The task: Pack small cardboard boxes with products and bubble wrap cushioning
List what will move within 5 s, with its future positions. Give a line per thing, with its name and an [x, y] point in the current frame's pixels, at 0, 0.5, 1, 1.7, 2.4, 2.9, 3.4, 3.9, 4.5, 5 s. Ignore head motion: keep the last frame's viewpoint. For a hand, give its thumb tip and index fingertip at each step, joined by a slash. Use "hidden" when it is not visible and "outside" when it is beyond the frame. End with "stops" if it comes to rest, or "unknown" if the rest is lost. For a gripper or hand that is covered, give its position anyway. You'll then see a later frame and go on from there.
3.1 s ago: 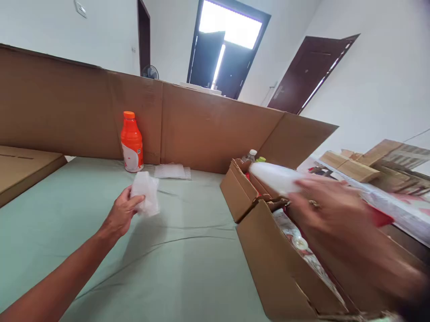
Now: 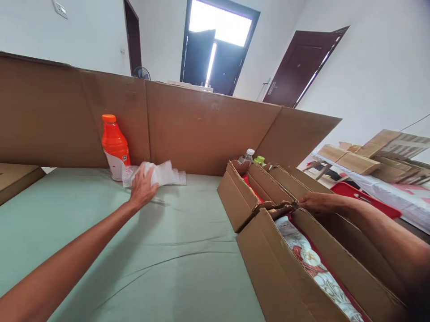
small bubble wrap piece: [157, 174] [145, 174] stops
long bubble wrap strip: hidden hidden hidden [189, 190] [189, 190] [189, 190] [189, 190] [189, 190] [189, 190] [183, 181]
thin bubble wrap sheet: hidden hidden hidden hidden hidden hidden [241, 121] [129, 153] [128, 165] [134, 161]
left hand: [157, 182]/[153, 167] [169, 194]/[170, 187] [162, 199]/[162, 188] [161, 201]/[163, 189] [162, 201]/[165, 187] [160, 198]/[161, 188] [154, 193]/[152, 182] [142, 189]/[135, 178] stops

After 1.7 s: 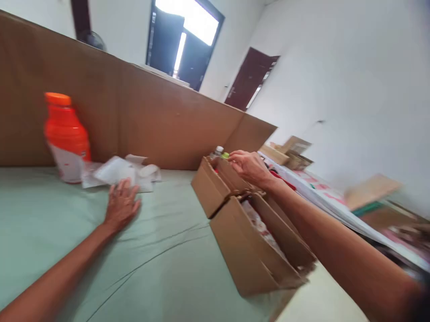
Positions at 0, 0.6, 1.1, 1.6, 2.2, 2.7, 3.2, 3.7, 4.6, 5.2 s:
long bubble wrap strip: [146, 168] [146, 168] [146, 168] [146, 168] [146, 168] [146, 168] [154, 175] [152, 173] [137, 166] [138, 171]
thin bubble wrap sheet: hidden hidden hidden [223, 121] [91, 145] [91, 161] [99, 156] stops
left hand: [140, 199]/[141, 186] [141, 199]/[143, 184] [138, 196]/[137, 185] [130, 191]/[127, 179] [114, 187]/[104, 176] [113, 188]/[104, 176] [115, 187]/[107, 176] [126, 187]/[121, 179] [126, 188]/[122, 180] [120, 188]/[110, 176]

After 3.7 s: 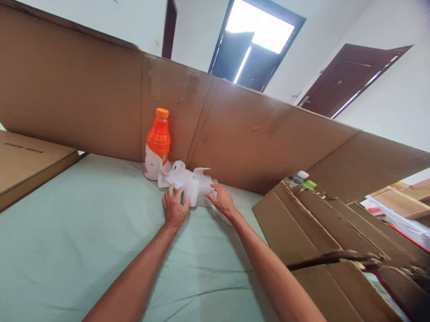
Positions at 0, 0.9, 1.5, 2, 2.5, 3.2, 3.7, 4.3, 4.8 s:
cardboard box with snack bags: [343, 293] [343, 293] [343, 293] [343, 293] [343, 293] outside outside outside [136, 248]
long bubble wrap strip: [208, 188] [201, 180] [203, 186] stops
left hand: [186, 198]/[183, 189] [186, 199]/[183, 190] [182, 198]/[175, 184] [201, 254]/[201, 237] outside outside outside outside [94, 295]/[76, 268]
right hand: [208, 194]/[209, 188] [187, 174]/[186, 180] [224, 288]/[218, 267] [218, 296]/[218, 271] outside unknown

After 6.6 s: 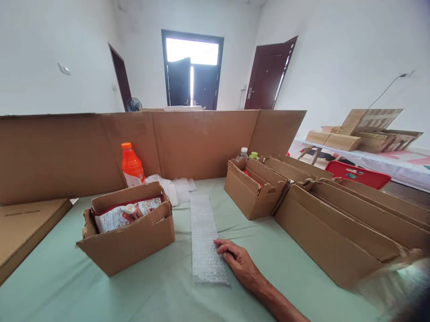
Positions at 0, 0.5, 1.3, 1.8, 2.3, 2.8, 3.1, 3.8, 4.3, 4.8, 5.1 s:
long bubble wrap strip: [205, 238] [202, 236] [207, 265] [203, 262] [208, 279] [209, 289] [205, 279] outside [128, 200] [128, 219] [131, 217]
right hand: [223, 251]/[219, 257] [233, 278]/[212, 264] [245, 282]/[238, 279] [221, 302]/[212, 301] outside/[217, 310] outside/[218, 306] [221, 303]/[213, 295] [203, 316]/[202, 319] [139, 197]/[135, 196] [136, 218]/[135, 217] [174, 189]/[172, 190]

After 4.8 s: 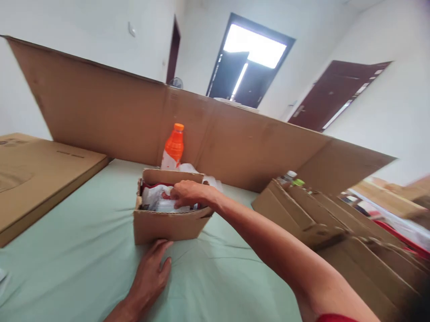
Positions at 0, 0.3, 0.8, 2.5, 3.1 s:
cardboard box with snack bags: [172, 208] [172, 208] [201, 234] hidden [110, 150]
long bubble wrap strip: [171, 203] [176, 203] [198, 226] hidden hidden
left hand: [167, 256]/[175, 243] [131, 250]/[129, 234] [163, 271]/[151, 238] unknown
right hand: [177, 205]/[175, 203] [232, 195]/[227, 194] [226, 241]/[222, 228] [160, 227]/[156, 215] [202, 246]/[199, 236]

